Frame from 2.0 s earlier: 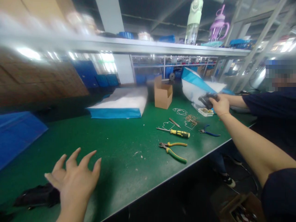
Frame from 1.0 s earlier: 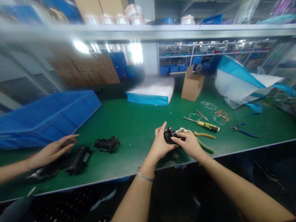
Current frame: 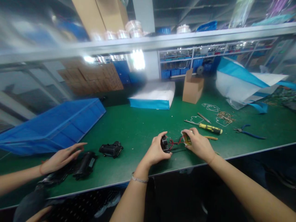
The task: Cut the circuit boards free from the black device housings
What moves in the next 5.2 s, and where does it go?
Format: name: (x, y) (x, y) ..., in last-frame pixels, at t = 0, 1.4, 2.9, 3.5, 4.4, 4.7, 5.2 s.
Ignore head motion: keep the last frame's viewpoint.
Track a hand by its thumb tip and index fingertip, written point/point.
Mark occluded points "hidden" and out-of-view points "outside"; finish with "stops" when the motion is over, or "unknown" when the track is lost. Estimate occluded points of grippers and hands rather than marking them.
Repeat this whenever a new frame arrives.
black device housing: (165, 144) (166, 151) stops
circuit board in white casing: (186, 139) (185, 150) stops
yellow-green cutting pliers: (209, 139) (209, 139) (187, 169) stops
left hand: (171, 155)/(167, 134) (174, 168)/(169, 147) (176, 165)/(170, 153) (177, 165)/(171, 153) (177, 165)/(173, 153) stops
right hand: (189, 144)/(183, 132) (196, 151)/(198, 135) (180, 175)/(175, 172) (179, 171)/(175, 167) (180, 171)/(178, 173) (180, 171)/(177, 171) (179, 168)/(178, 171)

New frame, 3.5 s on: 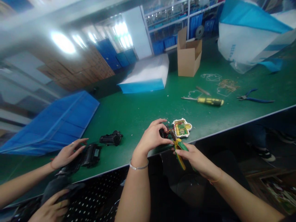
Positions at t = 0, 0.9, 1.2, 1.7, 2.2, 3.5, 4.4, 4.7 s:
black device housing: (164, 133) (163, 133) (163, 133) (163, 133) (164, 133) (151, 126) stops
circuit board in white casing: (182, 128) (182, 128) (182, 128) (182, 128) (182, 128) (199, 138) (191, 125) (191, 125)
yellow-green cutting pliers: (179, 150) (181, 151) (181, 151) (180, 149) (181, 149) (210, 118) stops
left hand: (173, 144)/(167, 134) (173, 144)/(169, 133) (173, 144)/(169, 134) (174, 144)/(169, 133) (173, 144)/(169, 136) (156, 135)/(153, 121) (160, 135)/(153, 117) (159, 135)/(153, 115)
right hand: (175, 150)/(171, 146) (176, 149)/(175, 151) (176, 149)/(174, 149) (175, 147)/(175, 149) (176, 146)/(176, 150) (197, 147)/(192, 124) (160, 134)/(159, 127) (162, 134)/(168, 137)

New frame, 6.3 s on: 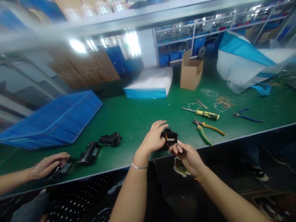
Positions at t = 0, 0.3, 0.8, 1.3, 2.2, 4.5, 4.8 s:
black device housing: (170, 137) (179, 140) (183, 141) (183, 139) (181, 131) (161, 128) (168, 126)
circuit board in white casing: (181, 166) (179, 165) (184, 167) (193, 168) (181, 168) hidden hidden
left hand: (163, 137)/(169, 125) (179, 143)/(182, 130) (192, 135)/(182, 135) (191, 133)/(179, 134) (185, 125)/(179, 125) (168, 121)/(161, 121) (173, 122)/(168, 122)
right hand: (179, 141)/(182, 153) (187, 142)/(188, 152) (188, 149)/(191, 163) (191, 153)/(195, 165) (182, 147)/(185, 160) outside (222, 132)/(220, 127)

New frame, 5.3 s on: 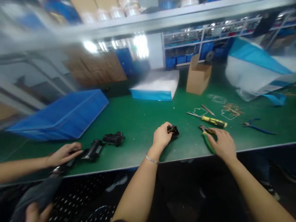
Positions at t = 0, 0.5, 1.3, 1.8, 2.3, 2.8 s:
black device housing: (173, 132) (129, 126) (132, 128) stops
white gasket loop: (229, 114) (229, 114) (229, 114) (228, 106) (198, 108) (195, 110)
white gasket loop: (200, 112) (200, 112) (200, 112) (200, 112) (200, 112) (193, 111)
left hand: (172, 132)/(172, 127) (130, 128)/(131, 122) (176, 131)/(173, 122) (178, 131)/(175, 121) (186, 140)/(188, 127) (189, 144)/(194, 134)

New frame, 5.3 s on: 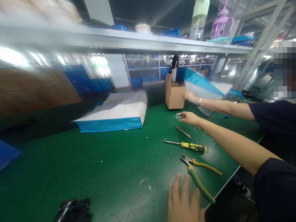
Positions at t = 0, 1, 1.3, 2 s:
left hand: (201, 206)/(199, 191) (185, 207)/(187, 190) (182, 207)/(183, 192) (187, 203)/(187, 189)
right hand: (181, 121)/(179, 117) (200, 175)/(188, 162) (201, 172)/(191, 162) (209, 141)/(209, 132)

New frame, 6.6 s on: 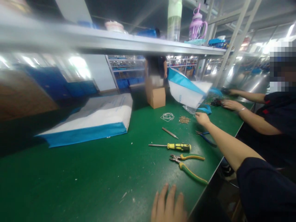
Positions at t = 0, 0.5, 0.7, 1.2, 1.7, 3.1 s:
yellow-black screwdriver: (176, 147) (176, 147) (176, 147) (177, 141) (181, 139) (181, 139)
right hand: (192, 116)/(193, 113) (170, 121)/(168, 117) (169, 133)/(167, 131) (182, 143)/(183, 139) (176, 173)/(174, 157) (179, 162)/(176, 153)

